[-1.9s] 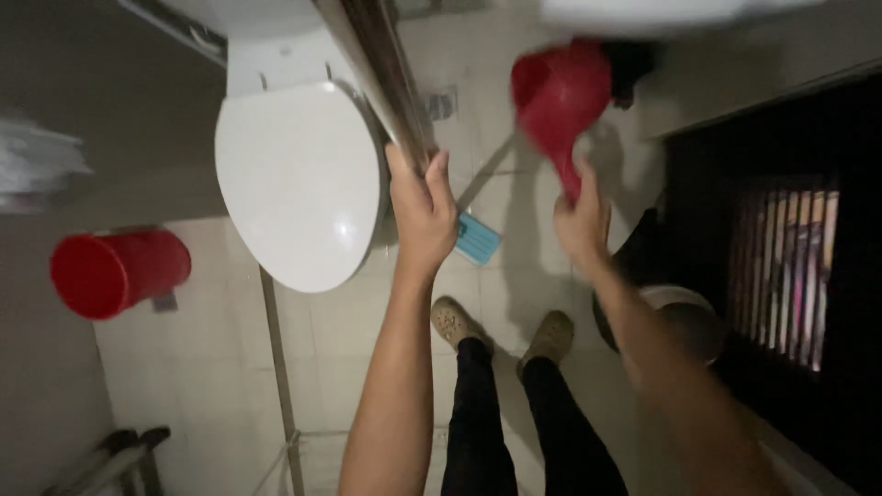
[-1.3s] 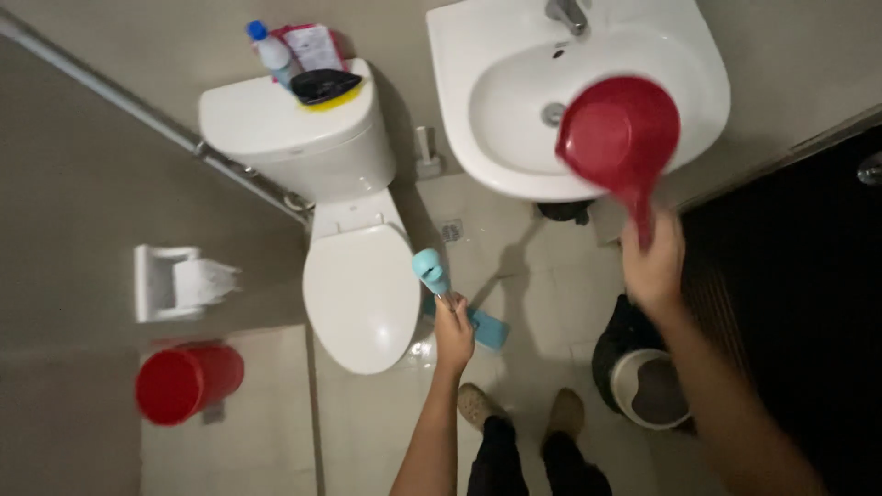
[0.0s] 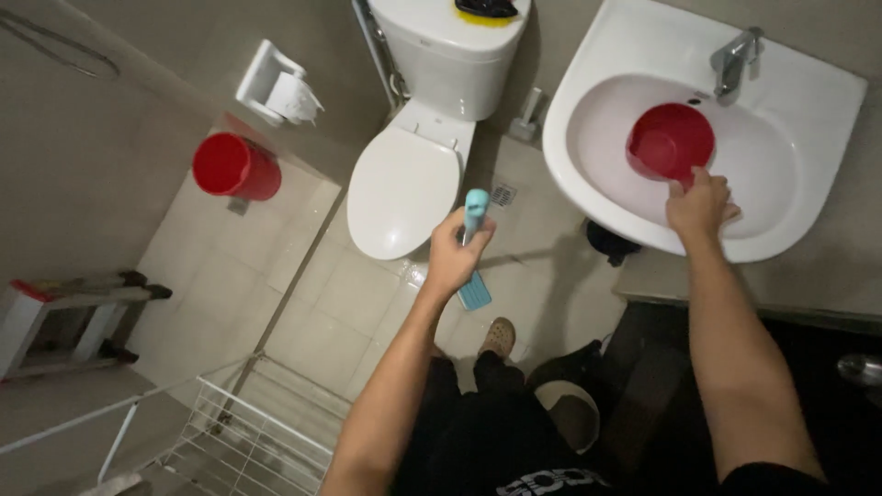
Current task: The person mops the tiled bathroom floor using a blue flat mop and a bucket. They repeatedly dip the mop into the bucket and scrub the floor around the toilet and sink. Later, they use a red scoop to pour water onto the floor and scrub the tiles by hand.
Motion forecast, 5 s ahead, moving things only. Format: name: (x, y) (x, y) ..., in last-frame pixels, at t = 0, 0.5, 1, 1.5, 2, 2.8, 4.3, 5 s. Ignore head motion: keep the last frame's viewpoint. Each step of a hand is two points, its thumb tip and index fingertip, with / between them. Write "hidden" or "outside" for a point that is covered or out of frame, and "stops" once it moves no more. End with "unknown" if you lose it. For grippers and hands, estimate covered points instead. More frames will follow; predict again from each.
blue flat mop with metal handle: (467, 241) (426, 281) (367, 345) (404, 331) (372, 349) (414, 322) (408, 335) (429, 319)
red plastic water scoop: (671, 145) (659, 173) stops
left hand: (486, 233)/(485, 226) (428, 292)/(415, 302) (280, 427)/(289, 440) (366, 414)/(360, 428) (312, 439)/(310, 455) (391, 406)/(374, 429) (396, 433)/(382, 452) (418, 419)/(399, 439)
right hand: (672, 188)/(684, 178) (418, 299)/(416, 295) (376, 366)/(365, 359) (408, 339)/(415, 338) (379, 374)/(376, 370) (424, 342)/(427, 339) (409, 355)/(418, 351) (439, 344)/(437, 337)

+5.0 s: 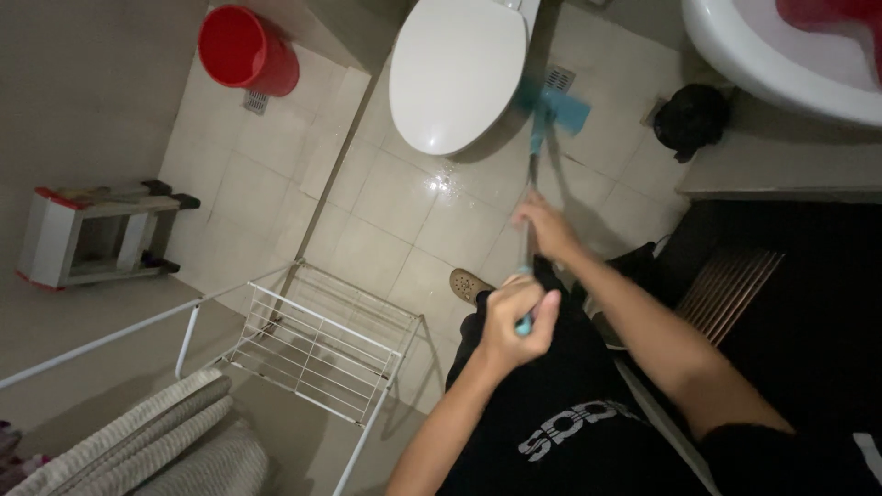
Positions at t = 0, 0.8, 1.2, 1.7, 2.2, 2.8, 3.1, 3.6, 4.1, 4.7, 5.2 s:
blue flat mop with metal handle: (532, 196) (583, 213) (679, 194) (731, 185) (748, 130) (672, 74) (680, 109) (690, 65) (685, 17) (635, 75) outside
left hand: (555, 296)/(532, 317) (581, 290)/(553, 299) (734, 232)/(693, 233) (838, 223)/(804, 212) outside/(878, 86) outside (715, 35)/(723, 39) outside outside outside outside
right hand: (522, 231)/(520, 224) (544, 233)/(550, 235) (626, 211)/(638, 214) (653, 210)/(666, 208) (653, 151)/(652, 150) (620, 121)/(627, 111) (636, 155)/(648, 148) (639, 110)/(650, 100) (626, 77)/(642, 61) (599, 119)/(601, 119) (592, 35)/(592, 34)

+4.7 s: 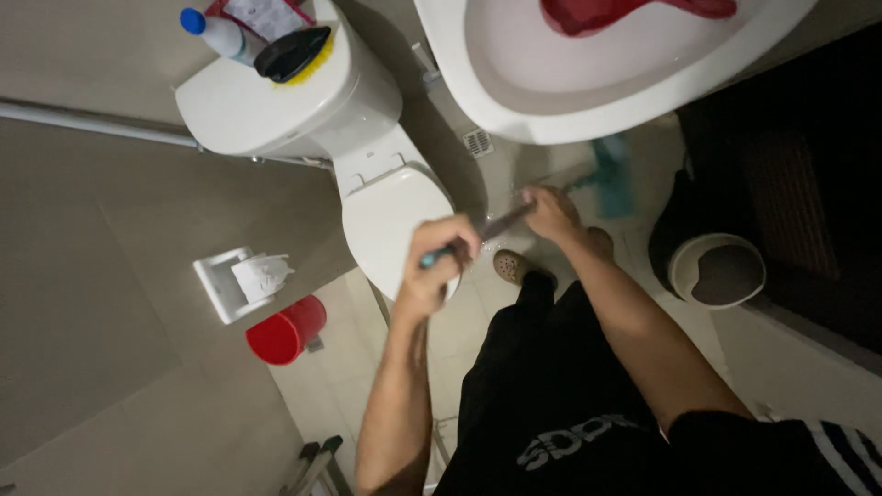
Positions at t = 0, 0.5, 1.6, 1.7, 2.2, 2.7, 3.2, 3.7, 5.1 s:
blue flat mop with metal handle: (517, 215) (448, 192) (443, 219) (460, 224) (561, 229) (483, 203) (504, 204) (516, 223) (519, 192)
left hand: (456, 266)/(468, 256) (378, 250)/(393, 237) (376, 320)/(391, 300) (392, 321)/(408, 301) (515, 309)/(529, 296) (452, 265)/(461, 253) (450, 271)/(463, 257) (466, 289)/(477, 279) (495, 267)/(508, 239)
right hand: (529, 207)/(531, 205) (464, 180)/(464, 177) (456, 215)/(460, 208) (476, 222)/(477, 208) (570, 214)/(577, 211) (482, 194)/(491, 190) (515, 204)/(523, 194) (527, 210)/(532, 202) (519, 201)/(513, 193)

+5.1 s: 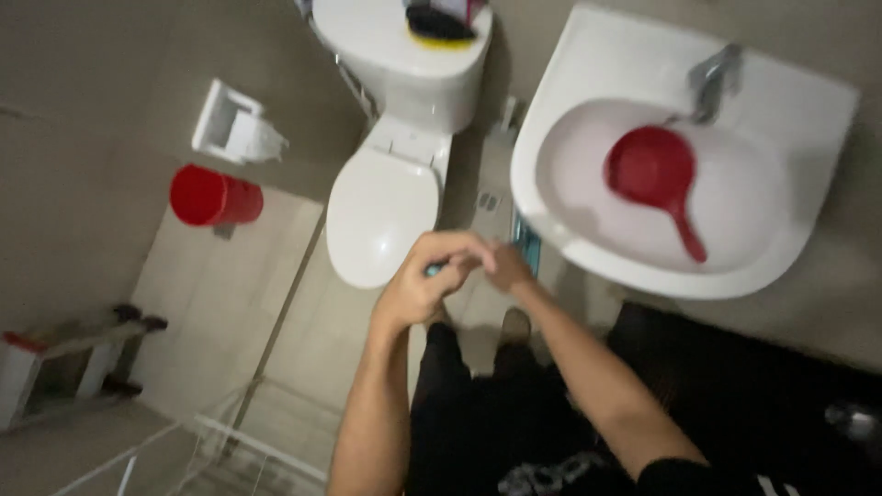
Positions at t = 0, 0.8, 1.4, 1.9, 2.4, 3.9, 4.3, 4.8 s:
blue flat mop with metal handle: (496, 252) (424, 342) (467, 301) (493, 290) (513, 279) (410, 369) (407, 375) (443, 385)
left hand: (459, 272)/(481, 263) (369, 380)/(364, 311) (462, 316)/(460, 294) (518, 285)/(501, 263) (525, 279)/(517, 264) (437, 339)/(430, 334) (446, 343)/(439, 339) (475, 362)/(468, 354)
right hand: (484, 262)/(485, 254) (436, 336)/(414, 322) (463, 317)/(467, 293) (477, 309)/(484, 291) (509, 293)/(501, 289) (390, 399)/(394, 395) (382, 409)/(388, 409) (452, 436)/(458, 435)

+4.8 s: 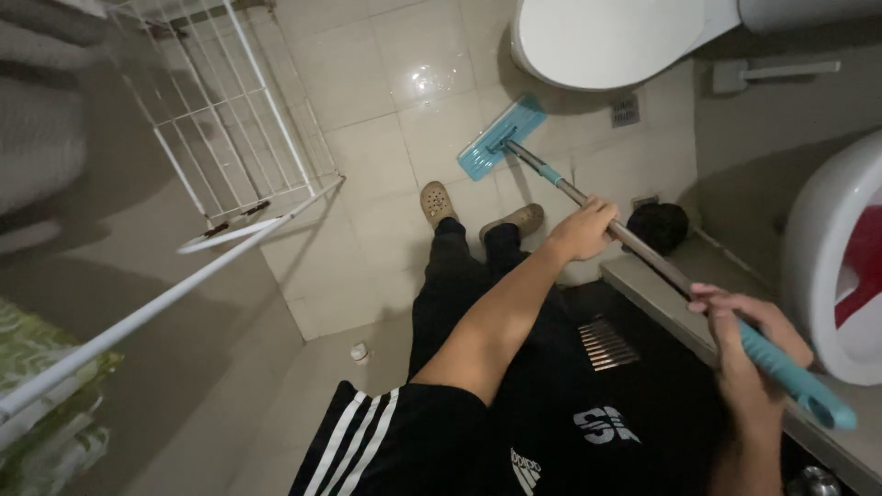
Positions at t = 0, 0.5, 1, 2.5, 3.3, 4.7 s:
blue flat mop with metal handle: (620, 233) (633, 254) (645, 251) (507, 145) (634, 197) (546, 121)
left hand: (608, 235)/(608, 223) (614, 259)/(619, 248) (616, 244)/(622, 241) (477, 139)/(481, 124) (591, 190)/(602, 174) (533, 116)/(531, 106)
right hand: (718, 301)/(711, 303) (731, 370)/(730, 359) (748, 354)/(746, 348) (578, 176)/(593, 180) (755, 268)/(776, 262) (595, 196)/(612, 187)

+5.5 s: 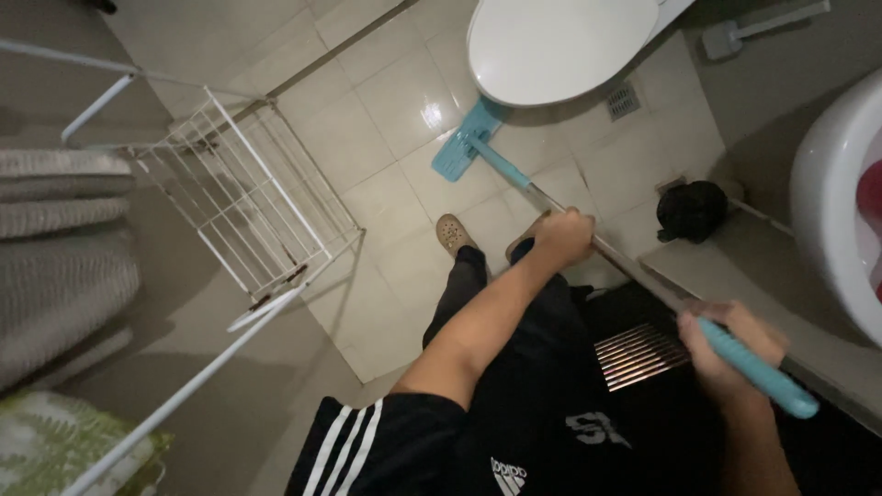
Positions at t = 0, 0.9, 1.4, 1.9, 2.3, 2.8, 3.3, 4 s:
blue flat mop with metal handle: (586, 234) (457, 205) (652, 182) (730, 158) (604, 210) (452, 265) (528, 251) (721, 180)
left hand: (588, 243)/(580, 229) (454, 204)/(452, 195) (625, 188)/(613, 176) (711, 164)/(708, 150) (596, 205)/(598, 187) (462, 235)/(457, 239) (525, 229)/(515, 228) (702, 171)/(702, 158)
right hand: (683, 305)/(693, 305) (522, 267)/(517, 252) (789, 211)/(778, 197) (863, 189)/(858, 170) (709, 230)/(706, 217) (507, 311)/(502, 299) (608, 289)/(599, 277) (848, 218)/(856, 206)

